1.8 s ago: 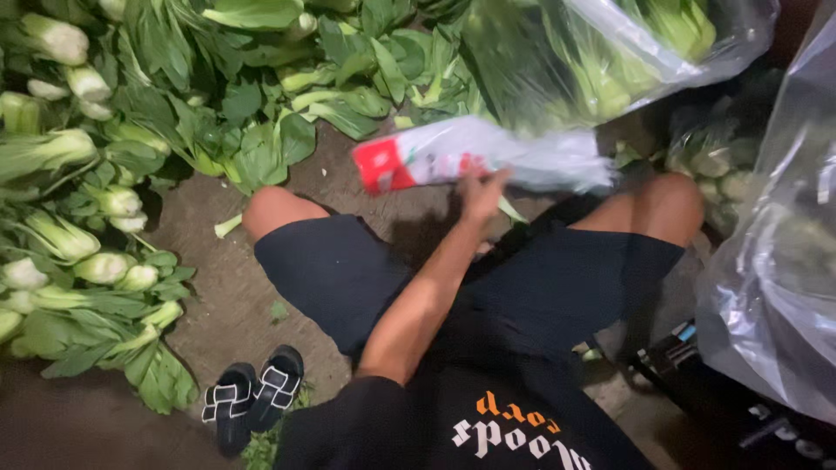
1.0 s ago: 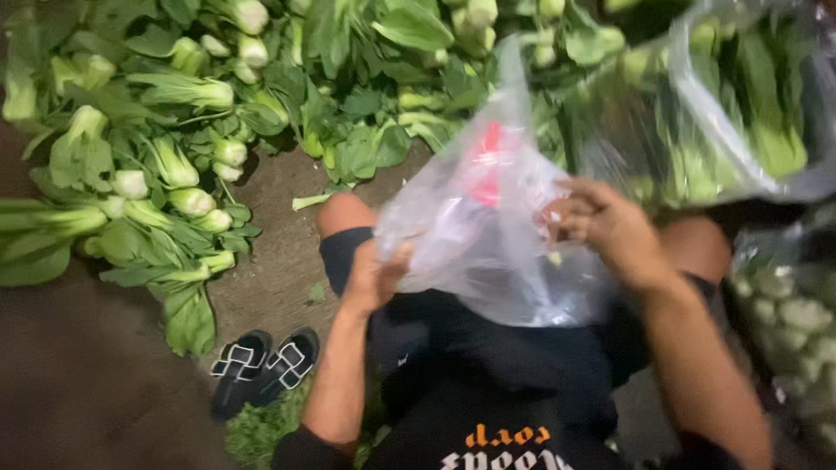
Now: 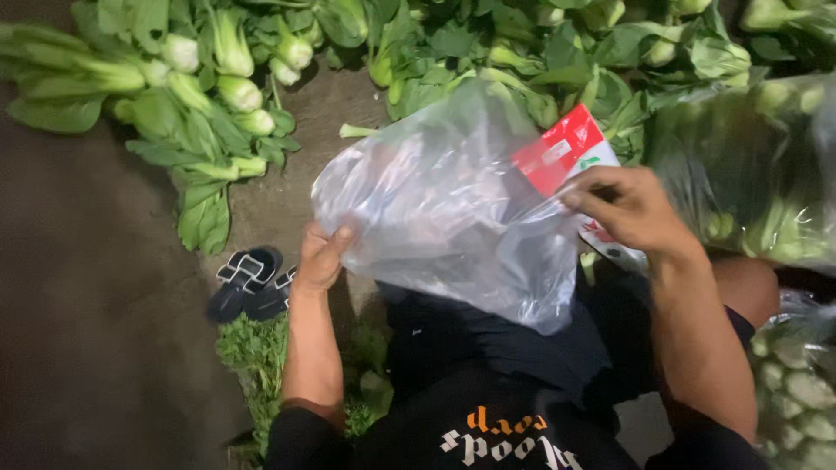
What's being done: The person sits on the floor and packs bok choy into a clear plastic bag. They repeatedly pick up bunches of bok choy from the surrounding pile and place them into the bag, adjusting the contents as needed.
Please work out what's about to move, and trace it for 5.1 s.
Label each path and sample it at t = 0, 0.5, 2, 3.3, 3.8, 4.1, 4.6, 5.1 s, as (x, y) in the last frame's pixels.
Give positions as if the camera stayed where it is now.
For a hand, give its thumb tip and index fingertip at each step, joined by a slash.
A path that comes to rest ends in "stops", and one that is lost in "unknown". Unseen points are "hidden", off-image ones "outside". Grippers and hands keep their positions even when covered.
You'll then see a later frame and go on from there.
clear plastic bag: (451, 209) (602, 268) (529, 224) (472, 251) (555, 154) (503, 188) (515, 247) (517, 269)
left hand: (345, 224)/(350, 208) (507, 251)/(523, 186) (489, 241)/(470, 248) (352, 185)/(357, 155) (323, 125)/(315, 101) (369, 200)/(372, 179) (370, 217)/(368, 190) (391, 220)/(397, 206)
right hand: (573, 203)/(569, 199) (645, 354)/(626, 335) (538, 269)/(545, 252) (603, 328)/(598, 302) (788, 191)/(827, 170) (627, 244)/(632, 227) (654, 301)/(666, 278) (645, 285)/(631, 274)

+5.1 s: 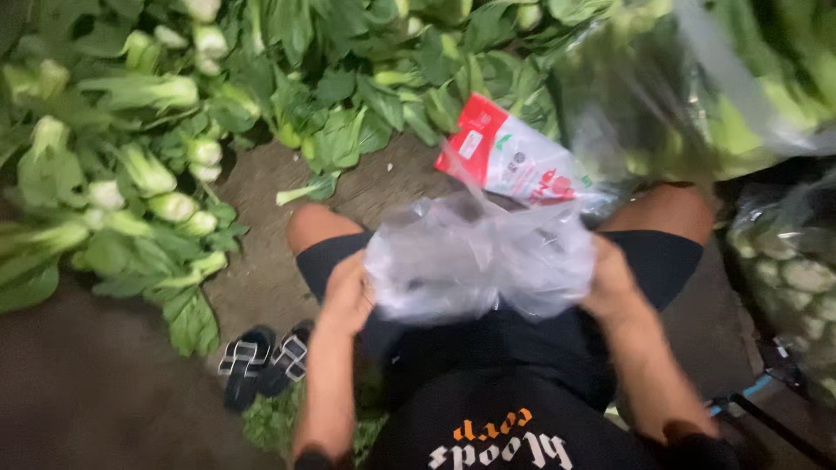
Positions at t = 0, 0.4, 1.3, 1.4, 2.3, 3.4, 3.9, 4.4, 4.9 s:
clear plastic bag: (477, 258) (486, 223) (465, 169) (475, 209) (453, 226) (487, 159) (420, 200) (437, 219) (432, 174)
left hand: (347, 257)/(350, 241) (345, 250)/(338, 219) (308, 220)/(293, 197) (319, 231)/(302, 220) (332, 248)/(319, 221) (347, 225)/(327, 204) (304, 239)/(292, 224) (300, 205)/(292, 201) (331, 205)/(313, 187)
right hand: (598, 229)/(583, 223) (633, 194)/(647, 184) (641, 138)/(676, 111) (642, 142)/(675, 124) (591, 204)/(593, 184) (589, 134)/(621, 130) (555, 179)/(559, 173) (568, 172)/(567, 152) (532, 153)/(531, 142)

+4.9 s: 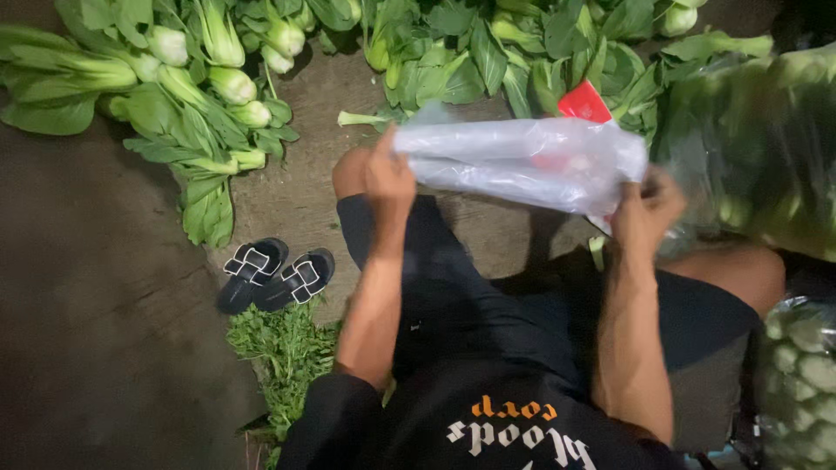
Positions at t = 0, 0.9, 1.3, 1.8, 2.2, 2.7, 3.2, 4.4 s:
clear plastic bag: (520, 163) (440, 131) (423, 154) (412, 168) (388, 173) (412, 154) stops
bok choy head: hidden hidden hidden outside outside outside (347, 131) (300, 169)
bok choy head: hidden hidden hidden hidden outside outside outside (333, 146)
left hand: (402, 156)/(392, 130) (354, 147)/(348, 137) (408, 167)/(407, 160) (367, 187)/(371, 172) (361, 227)/(340, 179) (396, 91)/(364, 38) (384, 130)/(354, 113) (347, 172)/(338, 151)
right hand: (627, 180)/(630, 169) (442, 131)/(438, 108) (459, 147)/(462, 145) (454, 132)/(447, 131) (434, 88)/(410, 78) outside outside outside

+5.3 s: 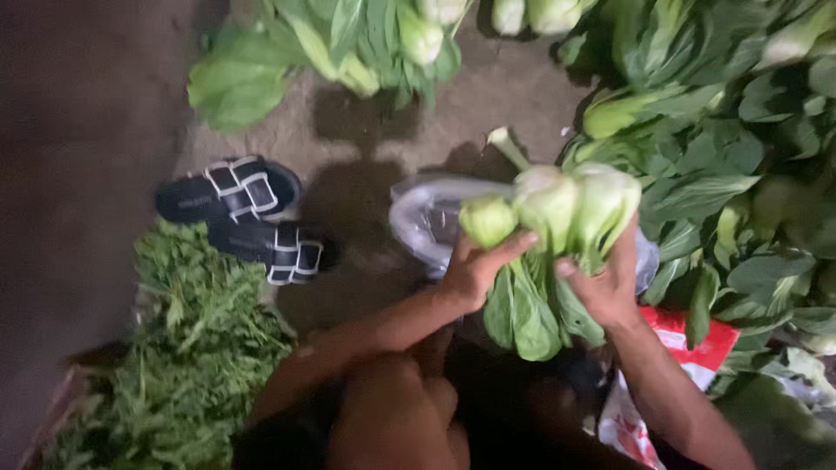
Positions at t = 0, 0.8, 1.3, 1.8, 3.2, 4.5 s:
clear plastic bag: (503, 235) (503, 235) (537, 232) (520, 222) (497, 237) (511, 247)
bok choy head: (494, 242) (508, 240) (452, 230) (450, 236) (456, 234) (464, 264)
bok choy head: (546, 228) (559, 236) (480, 215) (462, 224) (463, 220) (474, 245)
bok choy head: (598, 225) (592, 237) (500, 203) (451, 195) (469, 203) (478, 221)
left hand: (517, 239)/(522, 219) (539, 247)/(540, 222) (437, 178)/(440, 171) (435, 174)/(436, 158) (407, 281)/(388, 243) (441, 285)/(467, 218)
right hand: (564, 252)/(622, 189) (535, 294)/(590, 217) (496, 261)/(486, 183) (454, 206)/(450, 171) (437, 276)/(424, 255) (754, 118)/(772, 63)

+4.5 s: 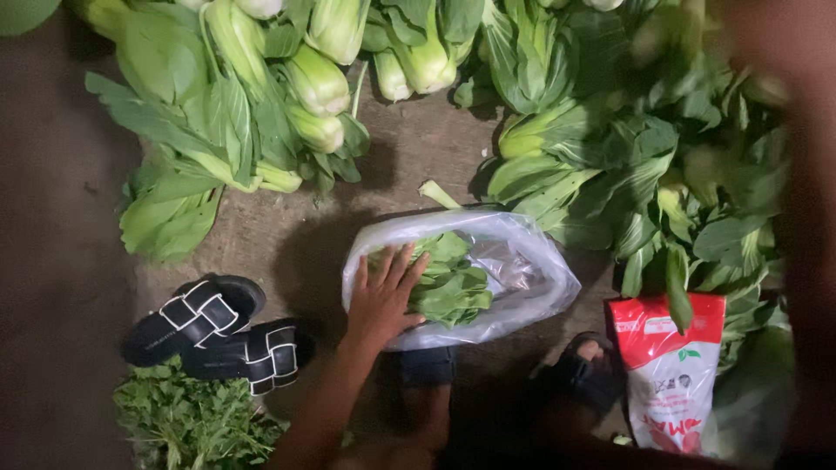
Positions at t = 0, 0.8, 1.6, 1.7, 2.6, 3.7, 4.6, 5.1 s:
bok choy head: hidden (745, 116) (375, 288) (382, 291) (347, 279) (307, 269) (325, 286) (508, 272)
bok choy head: (549, 131) (549, 131) (549, 131) (542, 133) (436, 239) (359, 255) (367, 288) (520, 289)
bok choy head: hidden hidden hidden hidden hidden (591, 150) (408, 319) (506, 316)
left hand: (424, 326)/(425, 255) (421, 328)/(431, 261) (373, 316)/(340, 237) (381, 312)/(353, 235) (390, 288)/(350, 250) (371, 272)/(327, 241) (378, 335)/(378, 279) (498, 317)/(516, 249)
right hand: (638, 93)/(631, 42) (762, 95)/(753, 37) (522, 198)/(508, 164) (536, 156)/(513, 126) (448, 261)/(475, 184) (607, 117)/(674, 80) (511, 288)/(515, 242) (558, 289)/(559, 278)

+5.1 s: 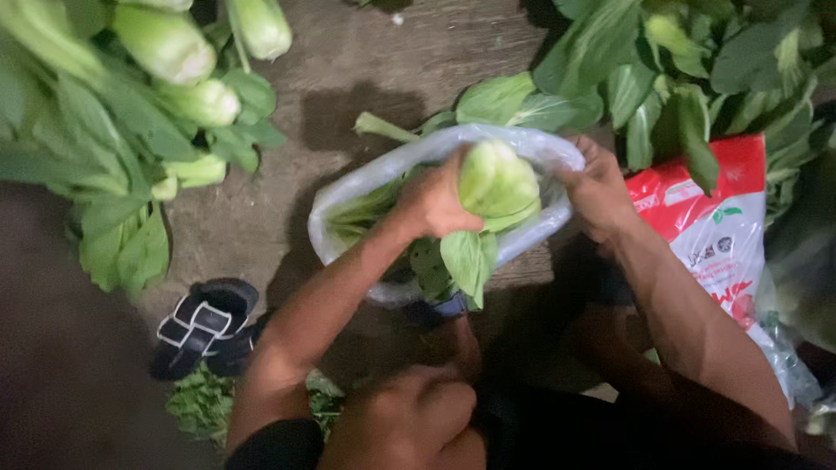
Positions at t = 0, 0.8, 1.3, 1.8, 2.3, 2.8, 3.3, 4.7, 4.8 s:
clear plastic bag: (444, 211) (452, 194) (463, 214) (459, 209) (466, 211) (479, 206) (493, 209) (457, 206) (471, 214)
bok choy head: (483, 170) (503, 147) (466, 174) (453, 176) (520, 168) (540, 171) (489, 185) (466, 169) (471, 180)
bok choy head: (496, 185) (510, 178) (516, 178) (499, 191) (530, 193) (541, 191) hidden (504, 176) (516, 181)
bok choy head: (494, 219) (498, 219) (533, 217) (533, 220) (528, 228) (534, 221) (544, 214) (519, 207) (528, 211)
left hand: (485, 223)/(485, 140) (475, 148)/(509, 130) (530, 228)/(531, 206) (546, 216)/(527, 180) (495, 192)/(493, 171) (519, 151)/(516, 145) (586, 216)/(573, 169) (544, 220)/(531, 173) (531, 212)/(540, 174)
right hand: (554, 170)/(552, 156) (553, 125)/(566, 105) (570, 200)/(568, 188) (551, 169)/(553, 149) (553, 152)/(555, 144) (582, 146)/(581, 141) (606, 166)/(611, 147) (573, 203)/(582, 176) (592, 201)/(588, 183)

